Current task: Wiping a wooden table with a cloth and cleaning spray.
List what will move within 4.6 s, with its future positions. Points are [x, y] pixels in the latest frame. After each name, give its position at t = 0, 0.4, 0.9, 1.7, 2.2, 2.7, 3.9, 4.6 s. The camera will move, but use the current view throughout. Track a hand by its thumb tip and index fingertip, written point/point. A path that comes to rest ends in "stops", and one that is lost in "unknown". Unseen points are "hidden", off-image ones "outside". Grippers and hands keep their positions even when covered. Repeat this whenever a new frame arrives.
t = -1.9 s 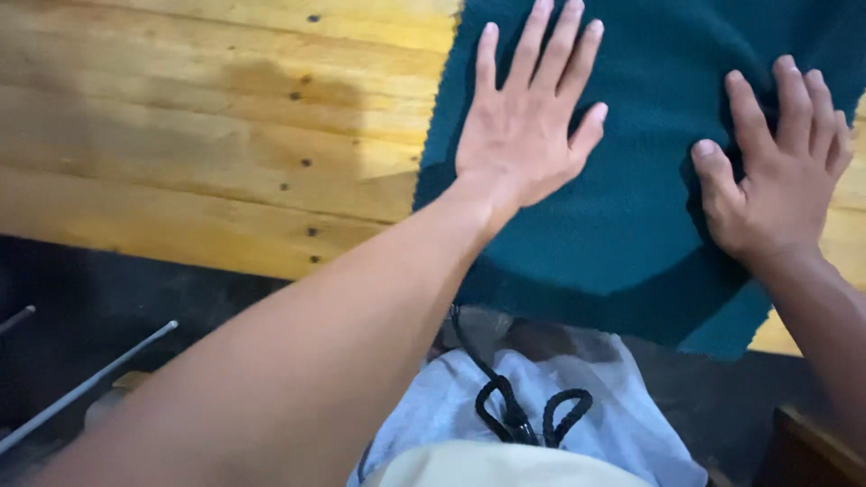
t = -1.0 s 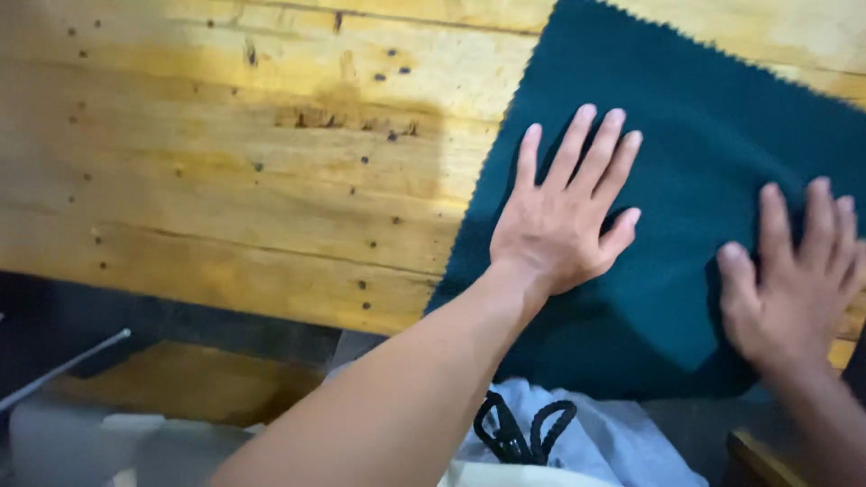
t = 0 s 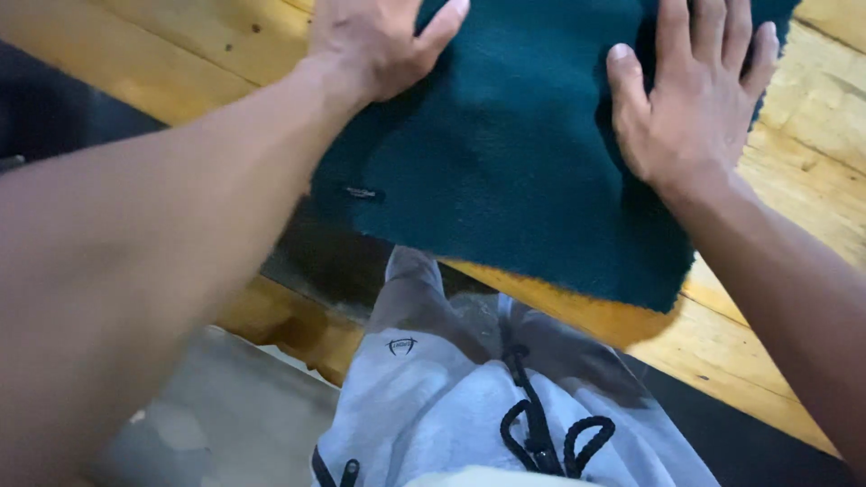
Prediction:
dark teal cloth: [541, 95] [730, 247] outside [577, 136] [699, 306] [809, 282] [783, 253] [589, 263]
left hand: [462, 21]/[419, 13] [658, 221]/[667, 120] unknown
right hand: [617, 64]/outside [801, 290]/outside outside [665, 111]/[721, 28] [756, 321]/[811, 264] unknown

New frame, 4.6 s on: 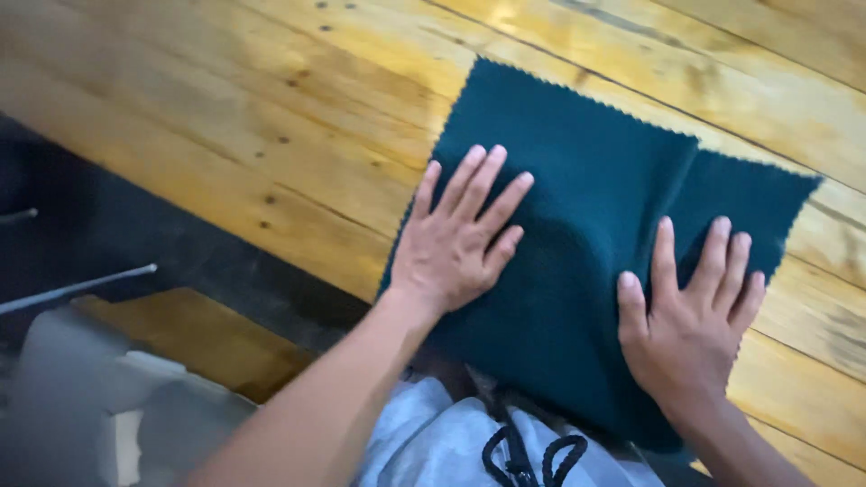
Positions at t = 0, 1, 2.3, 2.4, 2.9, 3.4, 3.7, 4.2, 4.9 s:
dark teal cloth: [575, 257] [546, 258] [617, 171] [575, 153] [816, 328] [745, 326] [571, 249] [449, 196] [570, 137]
left hand: [517, 230]/[527, 171] [505, 252]/[493, 185] [539, 130]/[542, 44] [501, 109]/[493, 21] [758, 307]/[782, 231] [692, 279]/[717, 215] [504, 226]/[504, 152] [371, 156]/[355, 82] [505, 104]/[485, 19]
right hand: [625, 276]/[664, 224] [577, 271]/[607, 214] [680, 163]/[729, 95] [652, 147]/[699, 78] [850, 367]/outside [786, 342]/[840, 299] [620, 270]/[661, 211] [497, 191]/[529, 125] [649, 121]/[685, 61]

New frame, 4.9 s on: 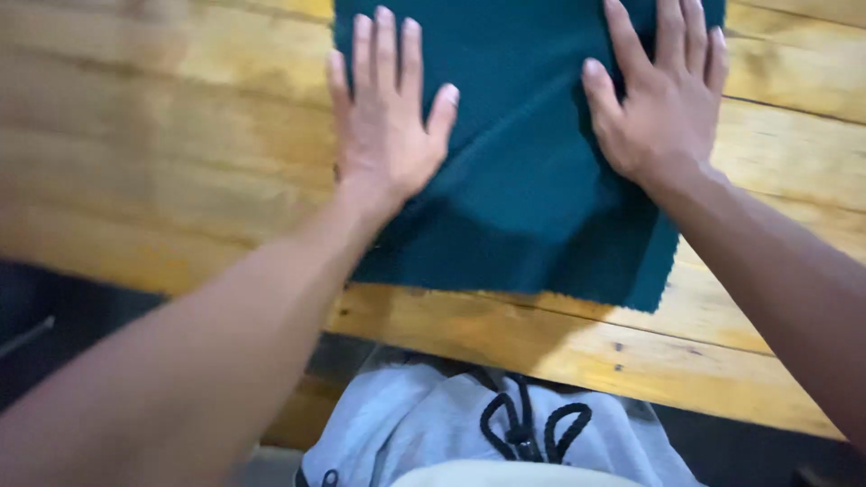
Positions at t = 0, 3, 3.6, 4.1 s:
dark teal cloth: [521, 108] [839, 152] [447, 149] [293, 121]
left hand: [451, 94]/[409, 20] [830, 90]/[795, 53] [413, 168]/[386, 93] [199, 86]/[187, 64]
right hand: [592, 72]/[614, 3] outside [467, 174]/[469, 105] [302, 59]/outside

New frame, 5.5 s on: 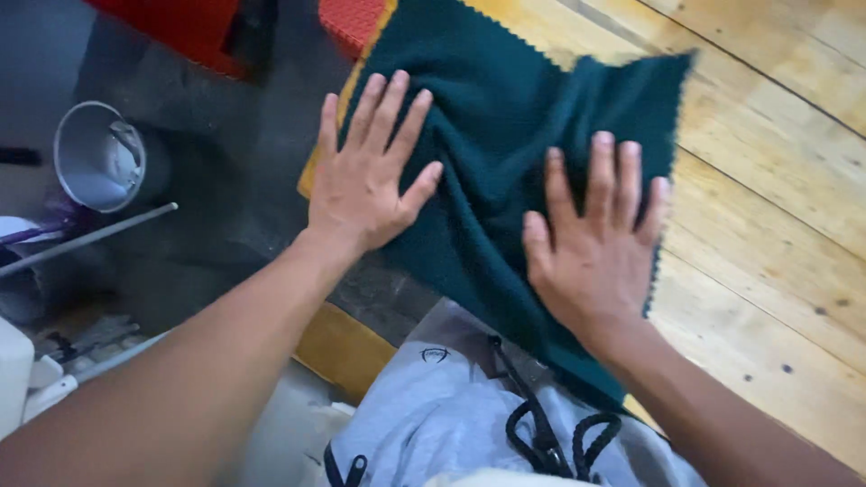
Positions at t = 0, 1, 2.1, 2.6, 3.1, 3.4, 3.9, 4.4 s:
dark teal cloth: [501, 189] [706, 244] outside [774, 382] outside [675, 317] [515, 250] [772, 344]
left hand: [434, 170]/[424, 93] [643, 226]/[685, 149] outside [701, 352]/[720, 282] [859, 334]/outside [597, 278]/[608, 206] [455, 221]/[450, 148] [754, 325]/[828, 254]
right hand: [534, 219]/[560, 156] [709, 286]/[765, 232] outside [814, 431]/[865, 392] outside [727, 319]/[782, 268] [570, 270]/[603, 208] [782, 384]/[853, 347]

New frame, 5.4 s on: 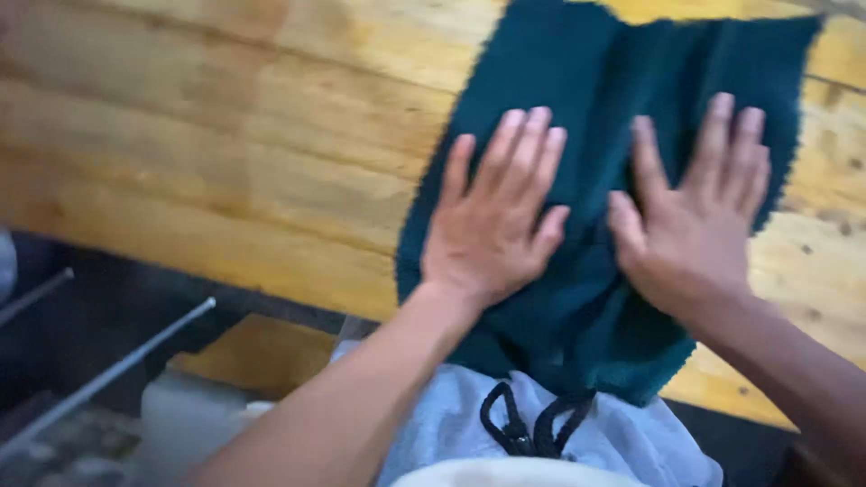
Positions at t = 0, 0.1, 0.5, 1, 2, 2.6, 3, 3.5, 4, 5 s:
dark teal cloth: [595, 196] [485, 166] [249, 121] [551, 242] [805, 237] [647, 262] [407, 242] [380, 245] [716, 296] [833, 253]
left hand: [560, 211]/[555, 126] [449, 197]/[428, 113] [183, 129]/[121, 51] [504, 260]/[497, 181] [793, 211]/[821, 132] [609, 237]/[621, 159] [348, 237]/[312, 162] [335, 248]/[301, 174] [691, 298]/[703, 237] [862, 229]/outside
right hand: [614, 199]/[642, 123] [499, 170]/[509, 90] [258, 93]/[243, 15] [562, 246]/[593, 184] [844, 248]/outside [670, 255]/[705, 197] [430, 233]/[440, 161] [396, 253]/[398, 188] [734, 295]/[784, 249] outside

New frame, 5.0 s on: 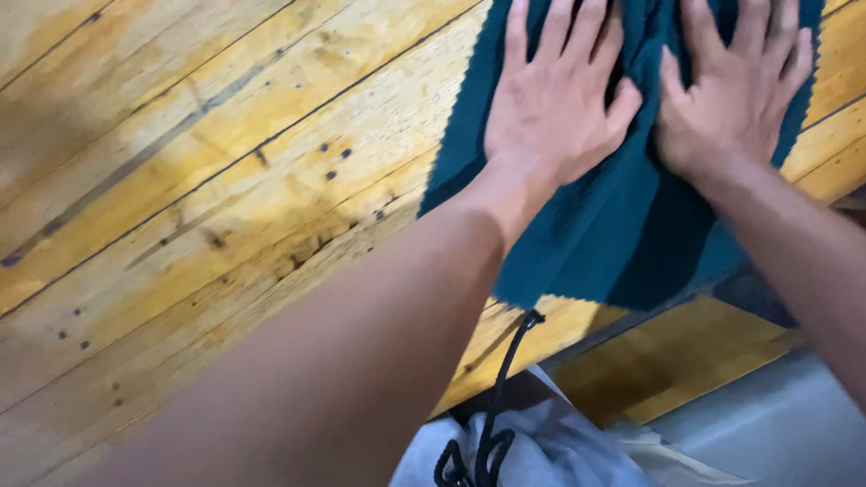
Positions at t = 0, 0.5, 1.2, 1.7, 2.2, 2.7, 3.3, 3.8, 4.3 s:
dark teal cloth: [636, 115] [565, 171] [158, 433] outside [209, 403] [505, 214] [537, 169] [602, 104] [413, 308]
left hand: [631, 81]/[614, 3] [528, 186]/[502, 107] [110, 456]/[21, 423] outside [188, 435]/[113, 391] [444, 206]/[413, 125] [472, 127]/[445, 51] unknown
right hand: [660, 54]/outside [595, 144]/[620, 63] [194, 413]/[168, 344] outside [230, 405]/[208, 345] [553, 199]/[595, 124] [585, 134]/[626, 58] [676, 42]/[676, 58] [455, 282]/[474, 203]

